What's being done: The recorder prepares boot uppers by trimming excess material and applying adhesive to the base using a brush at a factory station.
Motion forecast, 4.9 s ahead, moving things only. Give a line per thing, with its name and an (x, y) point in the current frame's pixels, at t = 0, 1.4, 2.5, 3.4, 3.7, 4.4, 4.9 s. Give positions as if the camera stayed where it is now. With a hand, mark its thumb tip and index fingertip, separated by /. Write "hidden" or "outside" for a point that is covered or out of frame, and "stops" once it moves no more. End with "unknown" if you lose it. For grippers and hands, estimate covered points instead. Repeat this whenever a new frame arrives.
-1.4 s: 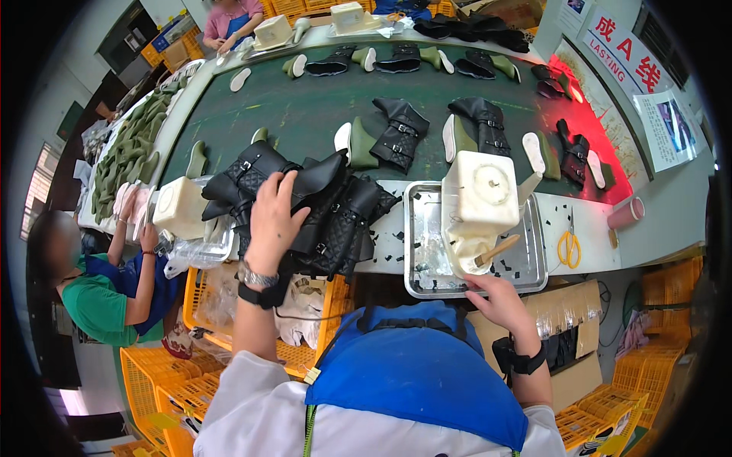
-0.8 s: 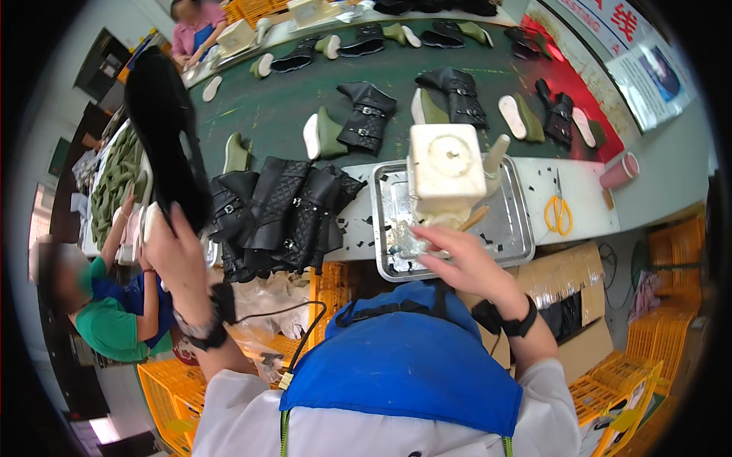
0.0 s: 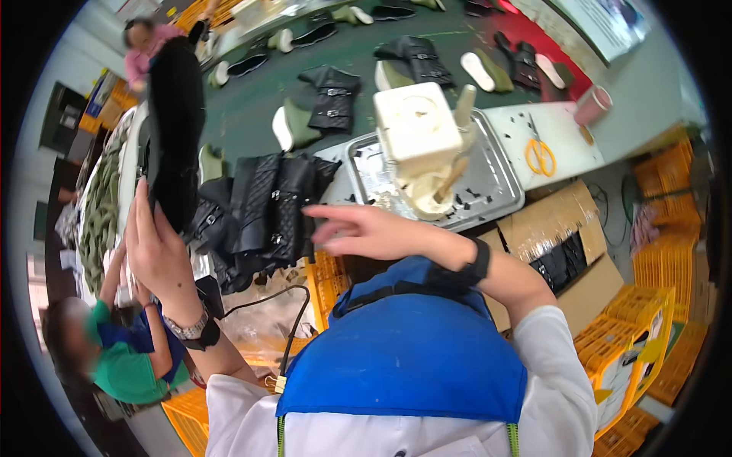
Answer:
black buckled boot upper: (174, 135) (222, 181) (219, 202) stops
left hand: (154, 206)/(143, 177) (225, 198)/(221, 181) (321, 330)/(326, 334) (333, 312)/(332, 313) (327, 299)/(331, 299) (349, 287)/(353, 292) (328, 253)/(332, 257)
right hand: (331, 249)/(309, 210) (421, 331)/(425, 327) (472, 281)/(463, 290) (470, 318)/(472, 315) (463, 325)/(464, 323) (470, 293)/(467, 296) (423, 215)/(420, 224)

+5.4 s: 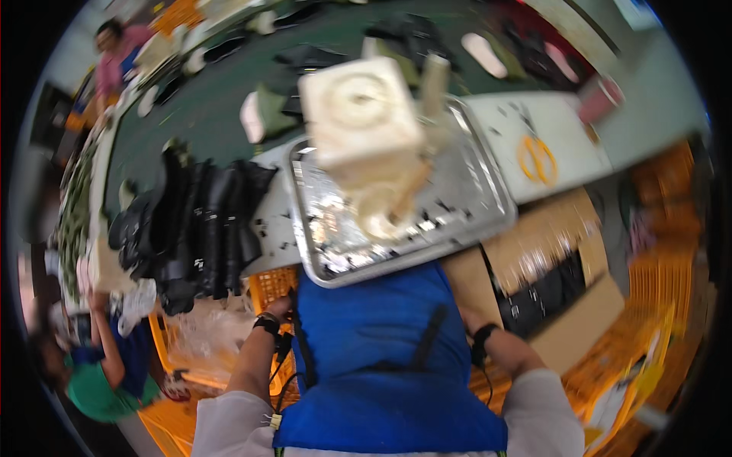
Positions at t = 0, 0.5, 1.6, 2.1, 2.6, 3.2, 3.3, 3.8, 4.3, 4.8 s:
black buckled boot upper: hidden (529, 299) (584, 322) (448, 314) (335, 320) (375, 329) (377, 330) (376, 333) stops
yellow-handled scissors: (533, 151) (533, 151) (533, 151) (533, 151) (522, 137) (506, 346) (483, 369) (470, 358) stops
left hand: (293, 301)/(296, 303) (285, 314)/(283, 314) (489, 370)/(525, 324) (418, 315)/(434, 275) (301, 329)/(309, 295) (338, 325)/(355, 298) (340, 327)/(357, 299) (339, 330)/(358, 302) stops
right hand: (433, 295)/(422, 299) (491, 322)/(505, 316) (534, 341)/(554, 341) (582, 304)/(587, 286) (528, 150)/(535, 134) (491, 356)/(500, 322) (472, 375)/(478, 342) (461, 372)/(461, 341) (457, 371)/(452, 341) (458, 369)/(454, 342)

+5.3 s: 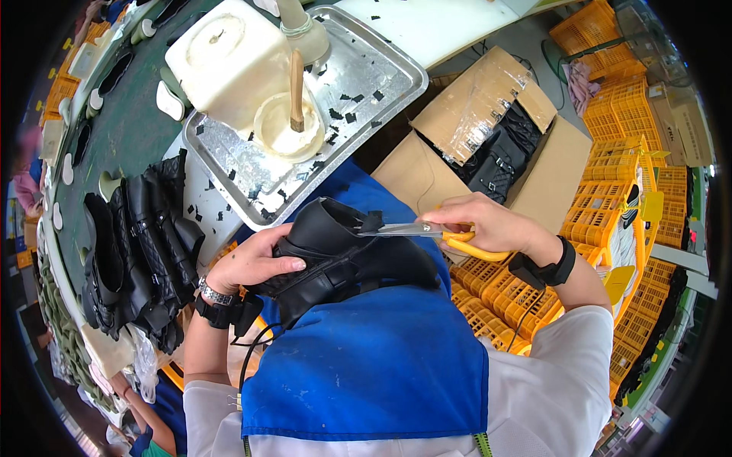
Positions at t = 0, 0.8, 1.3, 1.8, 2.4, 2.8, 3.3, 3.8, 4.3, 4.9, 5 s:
black buckled boot upper: (340, 255) (176, 255) (147, 235) (115, 231) (197, 329) (184, 305) (177, 295) (146, 317) (132, 214) (187, 209) (157, 222)
yellow-handled scissors: (444, 235) (434, 33) (423, 33) stops
left hand: (305, 267)/(314, 233) (170, 307)/(160, 271) (145, 279)/(147, 243) (145, 264)/(173, 243) (173, 321)/(131, 294) (137, 293)/(145, 271) (133, 272)/(150, 262) (87, 390)/(91, 370) (197, 321)/(101, 272) (210, 271)/(157, 240) (190, 288)/(155, 262)
right hand: (444, 245)/(420, 220) (441, 42)/(441, 22) (403, 35)/(391, 11) (157, 267)/(131, 206) (165, 313)/(186, 304) (138, 262)/(173, 278) (139, 259)/(165, 285) (204, 234)/(198, 231) (177, 229)/(172, 217) (218, 164)/(209, 160) (285, 85)/(278, 88)

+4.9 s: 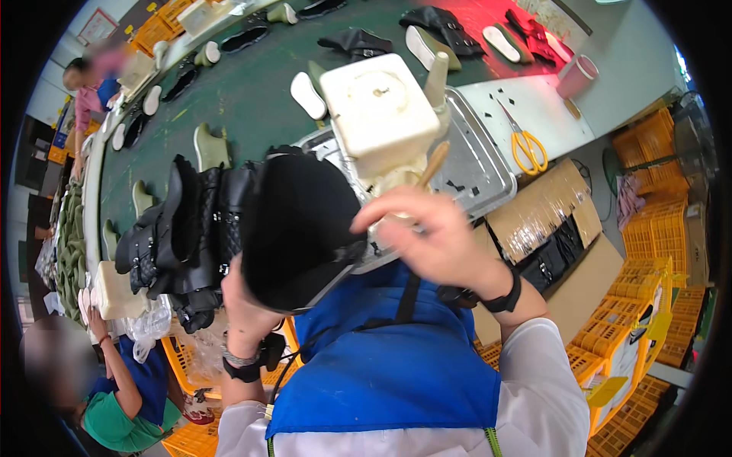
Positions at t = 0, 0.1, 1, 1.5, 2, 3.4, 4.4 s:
black buckled boot upper: (300, 231) (260, 227) (321, 266) (337, 272) (329, 277) (339, 219) (284, 162)
wooden glue brush: (432, 167) (432, 167) (442, 184) (391, 182) (413, 200) (433, 139) (470, 153)
left hand: (301, 292)/(257, 244) (271, 299)/(241, 260) (290, 315)/(302, 278) (301, 322)/(315, 282) (313, 330)/(311, 289) (326, 274)/(295, 235) (314, 234)/(229, 178)
right hand: (385, 225)/(372, 215) (445, 180)/(434, 177) (435, 181)/(440, 183) (399, 179)/(391, 171) (409, 211)/(408, 202) (430, 119)/(424, 137) (468, 144)/(460, 151)

